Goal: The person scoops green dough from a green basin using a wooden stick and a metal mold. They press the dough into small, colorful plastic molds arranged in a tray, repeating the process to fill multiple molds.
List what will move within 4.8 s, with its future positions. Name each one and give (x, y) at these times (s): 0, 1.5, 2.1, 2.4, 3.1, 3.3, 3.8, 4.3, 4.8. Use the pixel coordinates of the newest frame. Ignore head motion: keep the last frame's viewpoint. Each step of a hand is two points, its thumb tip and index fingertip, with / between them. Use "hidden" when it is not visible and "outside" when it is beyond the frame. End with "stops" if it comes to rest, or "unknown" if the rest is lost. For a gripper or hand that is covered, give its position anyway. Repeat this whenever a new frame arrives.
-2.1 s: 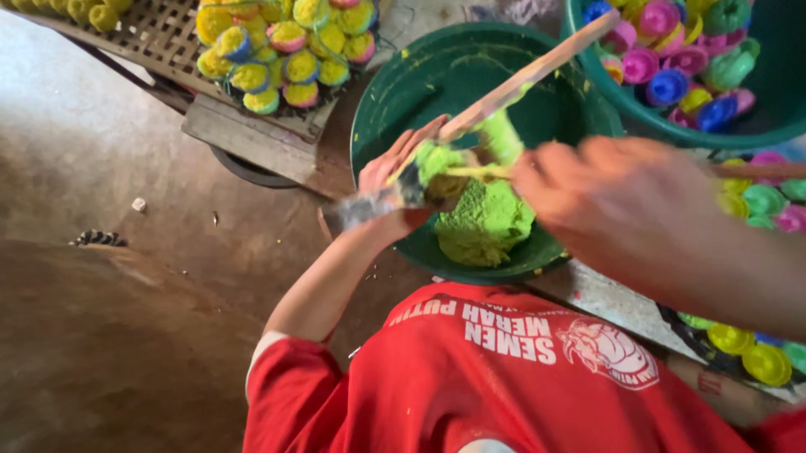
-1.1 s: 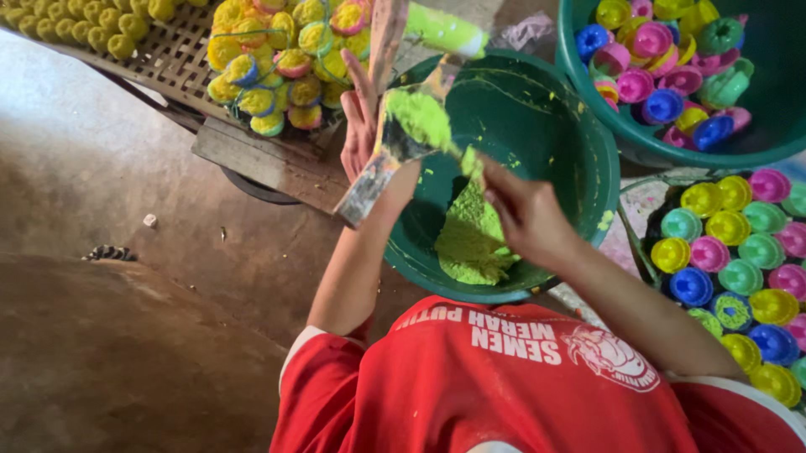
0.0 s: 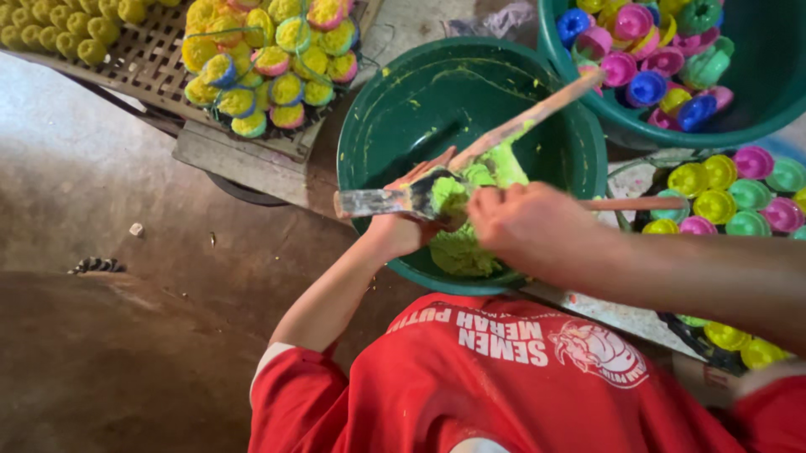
wooden dough press with metal barrel: (443, 186) (390, 122) (642, 251) (737, 310) outside outside outside outside outside
flat wooden stick: (586, 204) (646, 214) (522, 191) (474, 182) stops
left hand: (454, 219)/(450, 148) (370, 116)/(390, 105) (584, 305)/(605, 280) (691, 325)/(688, 286) outside outside (751, 205)/(795, 205) (743, 178)/(765, 198) (740, 176)/(781, 205)
right hand: (503, 215)/(496, 200) (598, 221)/(572, 179) outside/(755, 113) outside outside outside outside outside outside

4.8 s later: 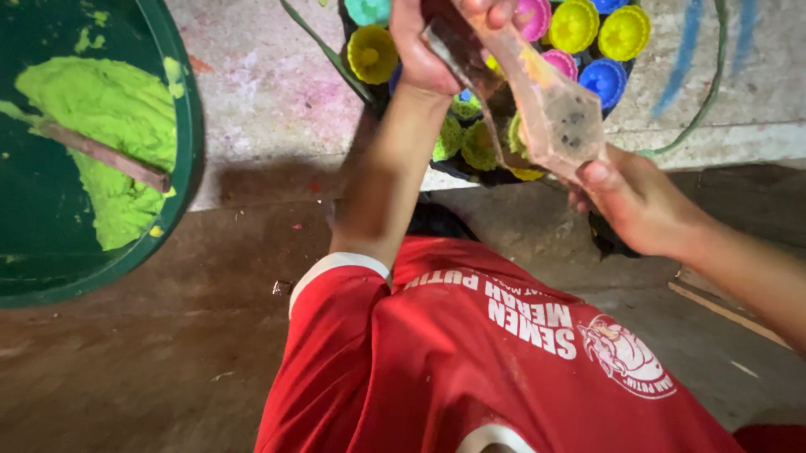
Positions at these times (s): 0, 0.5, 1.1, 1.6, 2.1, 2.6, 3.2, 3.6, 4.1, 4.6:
wooden dough press with metal barrel: (535, 113) (542, 107) (595, 80) (539, 48) (523, 36) (530, 17) (588, 19) (559, 65) (545, 57) (550, 54)
left hand: outside/(458, 8) outside/(470, 7) (461, 131)/(462, 70) outside outside unknown
right hand: (597, 165)/(573, 176) (600, 153)/(570, 180) (650, 138)/(582, 133) (590, 74)/(565, 130) (565, 71)/(555, 118) (589, 55)/(558, 95) (629, 67)/(580, 98) (610, 90)/(598, 149) (585, 91)/(592, 102) (592, 81)/(596, 100)

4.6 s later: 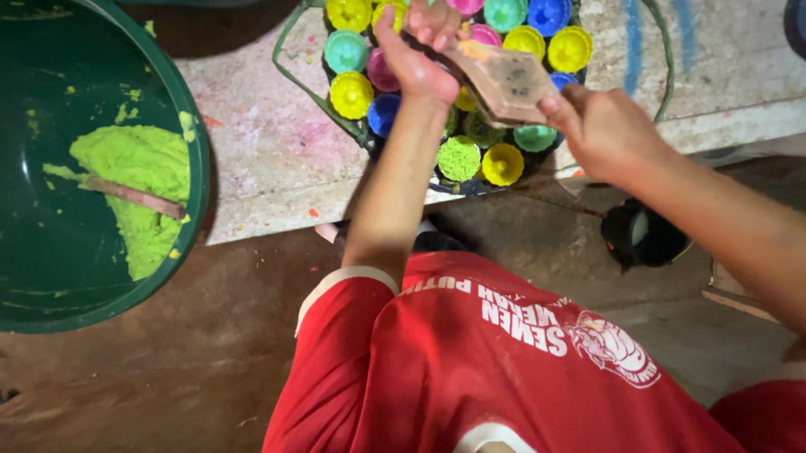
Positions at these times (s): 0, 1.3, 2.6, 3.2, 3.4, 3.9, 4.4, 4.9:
wooden dough press with metal barrel: (506, 83) (587, 46) outside outside outside outside outside outside
flat wooden stick: (130, 195) (130, 195) (130, 195) (142, 273) (191, 170) (218, 254) (235, 296) (142, 267)
left hand: (392, 4)/(416, 28) (486, 129)/(485, 70) outside (7, 427)/outside (15, 438)/outside outside outside (54, 416)/outside
right hand: (548, 102)/(562, 116) (638, 86)/(618, 119) outside (172, 325)/(130, 294) (126, 262)/(111, 245) (201, 309)/(165, 294) (181, 377)/(176, 352) outside

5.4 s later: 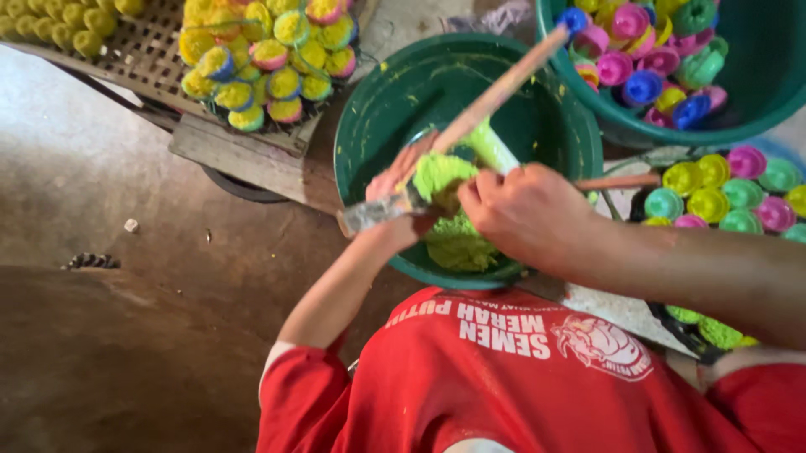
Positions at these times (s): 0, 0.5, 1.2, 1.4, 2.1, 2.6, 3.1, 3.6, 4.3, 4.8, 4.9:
wooden dough press with metal barrel: (438, 170) (439, 174) (437, 179) (432, 173) (444, 161) (388, 118) (386, 120) (374, 98) (666, 251) (798, 292) outside
flat wooden stick: (579, 185) (578, 200) (612, 191) (643, 171) (593, 195) (457, 199) (475, 208) (457, 196) (469, 149) stops
left hand: (449, 202)/(442, 141) (435, 181)/(427, 128) (443, 200)/(443, 155) (441, 199)/(437, 140) (437, 181)/(437, 114) (407, 125)/(388, 103) (408, 125)/(395, 86) (397, 112)/(338, 54) (602, 292)/(615, 250) (774, 327)/(796, 312) (785, 316)/(804, 299)
right hand: (493, 202)/(491, 193) (497, 205)/(497, 195) (532, 218)/(523, 205) (553, 198)/(548, 186) (512, 196)/(506, 176) (474, 213)/(454, 164) (492, 208)/(478, 174) (478, 211)/(463, 180) outside outside outside

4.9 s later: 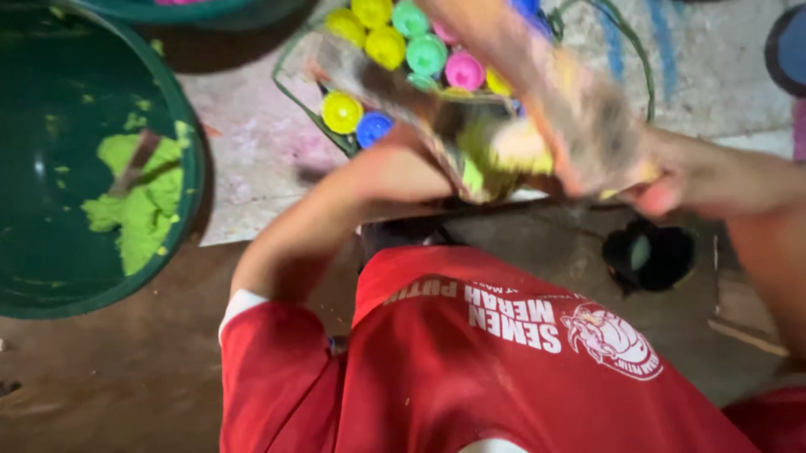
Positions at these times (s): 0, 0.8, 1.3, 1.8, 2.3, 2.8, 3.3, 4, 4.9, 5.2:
wooden dough press with metal barrel: (529, 126) (577, 131) (547, 116) (546, 120) (562, 121) (565, 115) (570, 132) (570, 91) (570, 80) (574, 74)
left hand: (492, 191)/(506, 157) (474, 46)/(507, 29) (447, 31)/(475, 38) (436, 29)/(486, 44) (454, 24)/(507, 36) (483, 107)/(493, 97) (480, 16)/(535, 14) (471, 8)/(497, 32) outside/(489, 26) unknown
right hand: (626, 201)/(571, 161) (664, 163)/(612, 197) (616, 154)/(576, 187) (613, 150)/(576, 183) (622, 141)/(589, 177) (629, 147)/(581, 163) (642, 155)/(596, 184) (609, 120)/(618, 156) (606, 104)/(613, 140) (610, 94)/(613, 127)

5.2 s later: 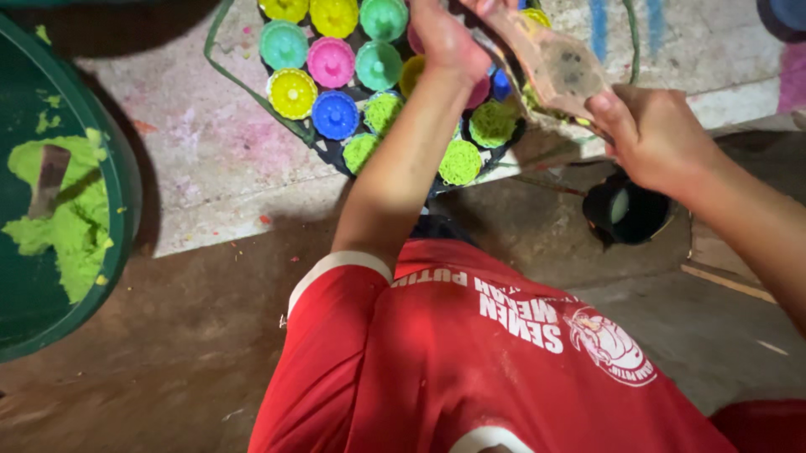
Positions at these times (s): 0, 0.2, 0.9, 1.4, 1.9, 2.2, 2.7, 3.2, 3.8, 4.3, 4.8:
wooden dough press with metal barrel: (552, 69) (559, 64) (538, 66) (497, 50) (506, 40) (514, 47) (578, 73) (625, 140) (638, 136) (575, 126) outside
right hand: (593, 98)/(596, 130) (610, 95)/(605, 137) (593, 72)/(578, 128) (541, 61)/(550, 87) (549, 53)/(565, 72) (572, 66)/(573, 99) (616, 132)/(568, 135) (634, 198)/(583, 184) (640, 199)/(589, 177) (592, 229)/(573, 210) outside/(358, 423)

